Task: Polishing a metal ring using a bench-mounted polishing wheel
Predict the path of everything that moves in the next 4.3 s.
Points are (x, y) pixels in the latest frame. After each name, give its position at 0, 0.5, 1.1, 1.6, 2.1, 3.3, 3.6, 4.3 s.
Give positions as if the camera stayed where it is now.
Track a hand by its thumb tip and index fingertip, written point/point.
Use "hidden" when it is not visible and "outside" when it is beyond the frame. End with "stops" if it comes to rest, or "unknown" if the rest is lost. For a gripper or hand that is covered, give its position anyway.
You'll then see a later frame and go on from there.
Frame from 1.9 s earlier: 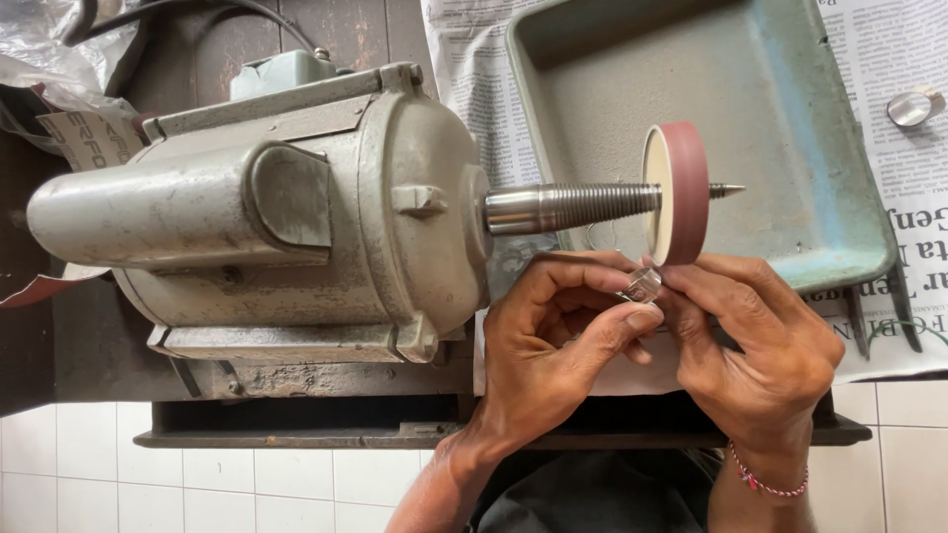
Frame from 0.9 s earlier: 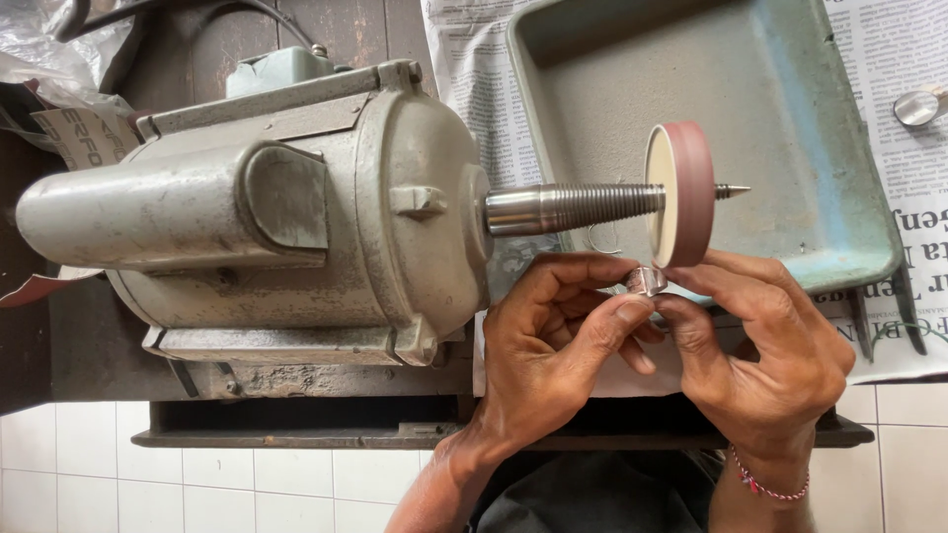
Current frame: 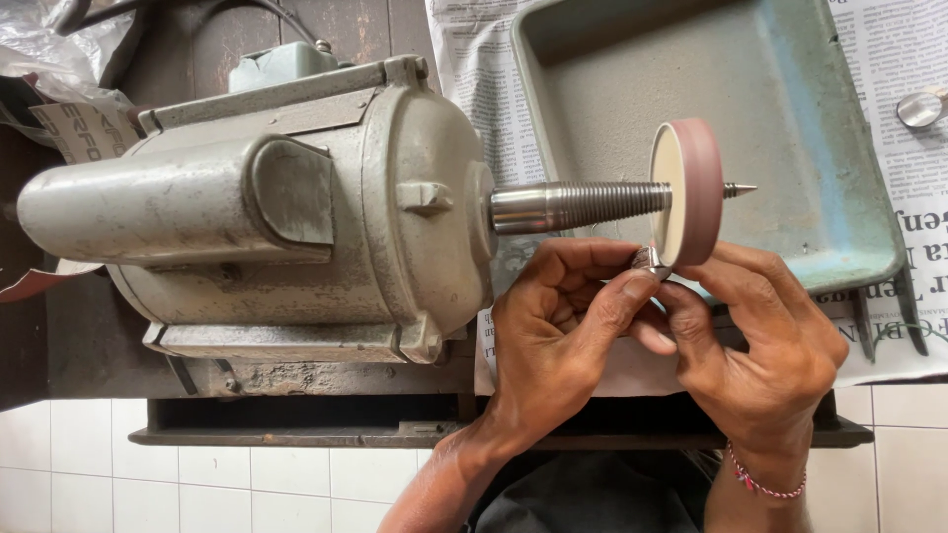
left hand: (645, 283)/(637, 259) (643, 278)/(628, 255) (635, 271)/(643, 250) (639, 267)/(650, 247) (644, 254)/(661, 245) (649, 255)/(663, 245) (652, 263)/(658, 256) (645, 256)/(653, 253)
right hand: (677, 264)/(674, 261) (684, 262)/(683, 259) (664, 271)/(677, 264) (668, 271)/(674, 277) (677, 264)/(681, 264) (671, 267)/(684, 267) (674, 267)/(688, 277) (671, 263)/(679, 272)

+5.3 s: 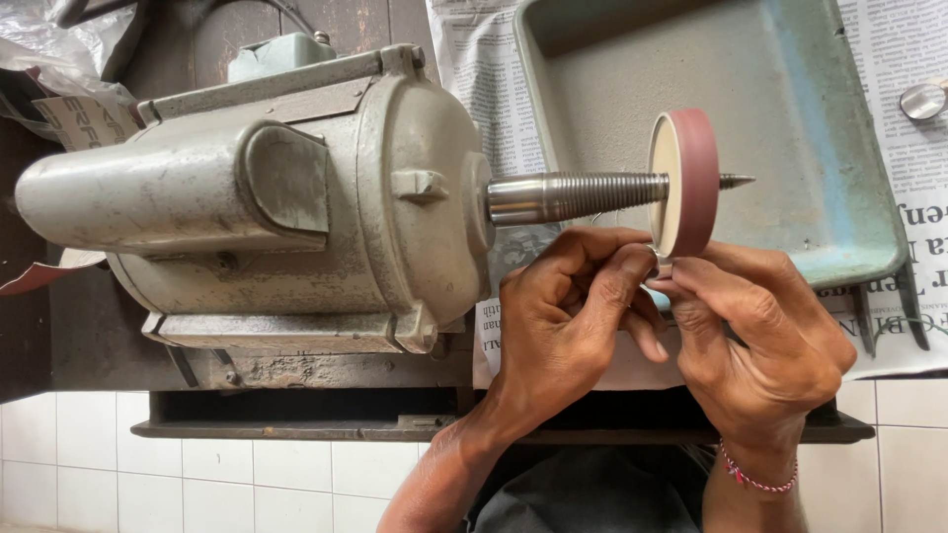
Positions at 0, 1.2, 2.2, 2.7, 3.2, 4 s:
silver metal ring: (659, 264) (667, 269) (659, 266) (656, 257) (655, 255) (650, 246)
left hand: (641, 255)/(651, 252) (646, 258)/(652, 262) (656, 289)/(654, 253) (652, 278)/(653, 246) (648, 274)/(652, 242) (646, 262)/(650, 246)
right hand: (676, 266)/(675, 266) (685, 274)/(681, 278) (700, 268)/(683, 272) (698, 258)/(684, 262) (691, 254)/(682, 258) (685, 239)/(681, 259)

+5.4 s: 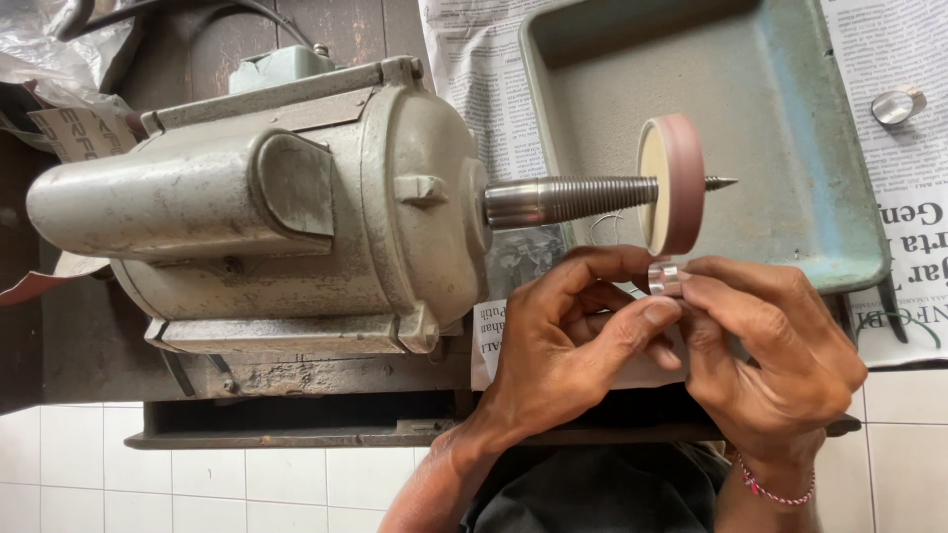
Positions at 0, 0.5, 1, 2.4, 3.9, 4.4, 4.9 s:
silver metal ring: (665, 278) (649, 254) (651, 257) (659, 289) (670, 265) stops
left hand: (667, 311)/(654, 267) (659, 278)/(647, 243) (661, 280)/(644, 252) (661, 318)/(657, 271) (660, 278)/(656, 256) (656, 285)/(656, 259) (656, 276)/(653, 251)
right hand: (705, 280)/(686, 278) (688, 254)/(672, 252) (691, 254)/(672, 255) (695, 296)/(693, 289) (698, 256)/(707, 261) (692, 259)/(704, 264) (698, 254)/(705, 256)

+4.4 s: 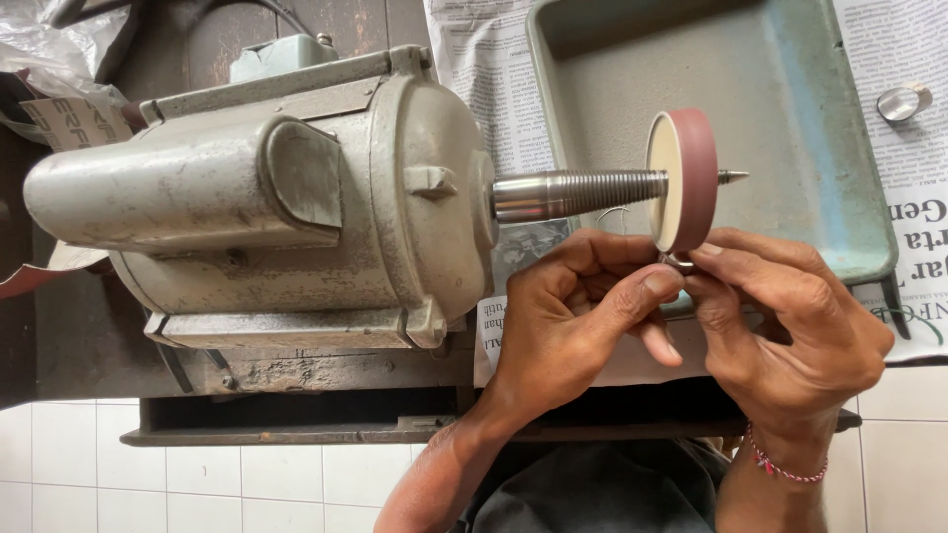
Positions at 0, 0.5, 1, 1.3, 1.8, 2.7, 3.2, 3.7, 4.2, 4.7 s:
silver metal ring: (677, 262) (679, 258) (680, 258) (694, 284) (686, 260) (675, 255) (683, 258) (692, 263) (700, 285) (687, 255)
left hand: (666, 280)/(665, 253) (666, 271)/(661, 246) (671, 272)/(673, 243) (690, 312)/(679, 272) (686, 282)/(668, 257) (672, 264)/(669, 239) (667, 259)/(667, 232) (685, 296)/(669, 259) (700, 318)/(692, 268) (691, 277)/(677, 250)
right hand: (702, 254)/(714, 259) (707, 249)/(715, 251) (708, 248)/(719, 253) (726, 287)/(733, 283) (725, 255)/(726, 251) (708, 239)/(718, 244) (697, 234)/(715, 240) (724, 267)/(730, 267) (734, 286)/(744, 286) (724, 247)/(728, 246)

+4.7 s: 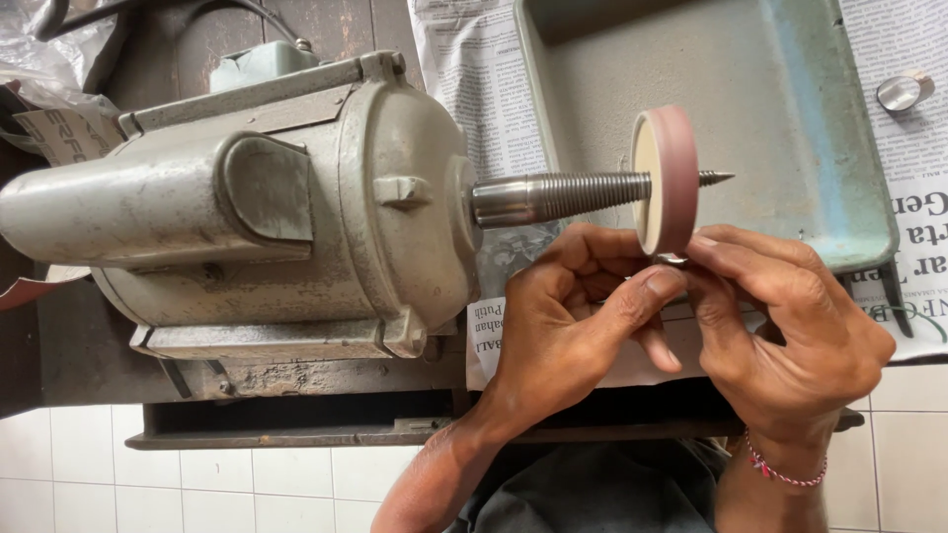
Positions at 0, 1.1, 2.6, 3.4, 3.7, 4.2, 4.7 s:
silver metal ring: (671, 259) (675, 268) (685, 287) (676, 263) (669, 261) stops
left hand: (674, 282)/(661, 254) (670, 277)/(667, 262) (668, 310)/(683, 279) (663, 279)/(666, 271) (651, 272)/(664, 264) (643, 264)/(657, 251) (643, 259)/(660, 242)
right hand: (710, 250)/(714, 249) (711, 260)/(705, 253) (732, 300)/(726, 289) (698, 254)/(705, 257) (693, 249)/(698, 252) (677, 242)/(696, 247) (691, 236)/(689, 248)

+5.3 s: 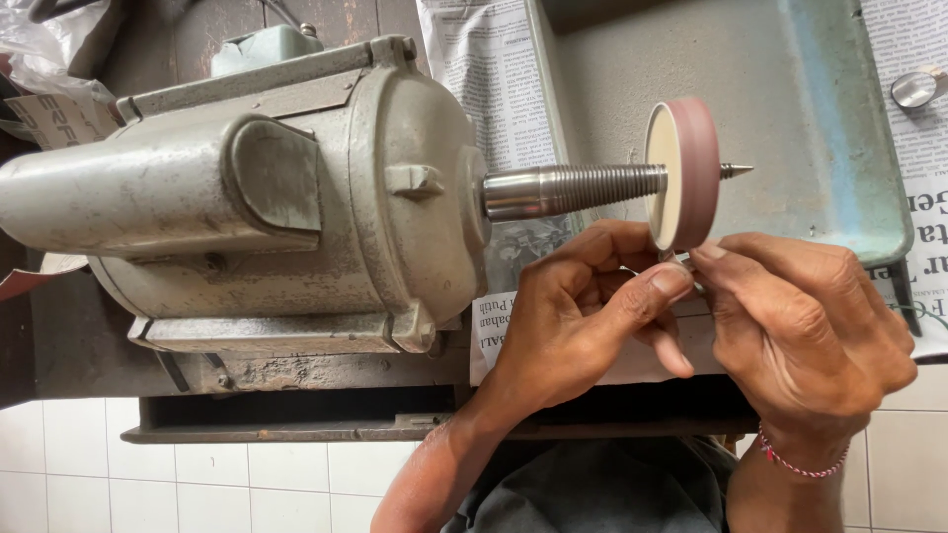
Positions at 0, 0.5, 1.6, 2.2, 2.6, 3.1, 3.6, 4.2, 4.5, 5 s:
silver metal ring: (678, 259) (677, 253) (695, 270) (692, 280) (686, 260) (682, 253) (692, 264) (705, 278) (701, 285) (701, 292)
left hand: (682, 279)/(680, 253) (667, 262)/(682, 235) (684, 305)/(686, 273) (687, 318)/(684, 275) (686, 278)/(685, 256) (674, 266)/(685, 240) (684, 259)/(685, 239) (697, 311)/(699, 262) (691, 313)/(694, 264) (694, 326)/(702, 282)
right hand: (716, 252)/(710, 256) (730, 230)/(703, 243) (755, 266)/(717, 276) (685, 300)/(713, 289) (727, 241)/(712, 253) (713, 232)/(707, 243) (720, 221)/(712, 236) (724, 279)/(728, 291) (728, 279)/(728, 295) (737, 298)/(743, 294)

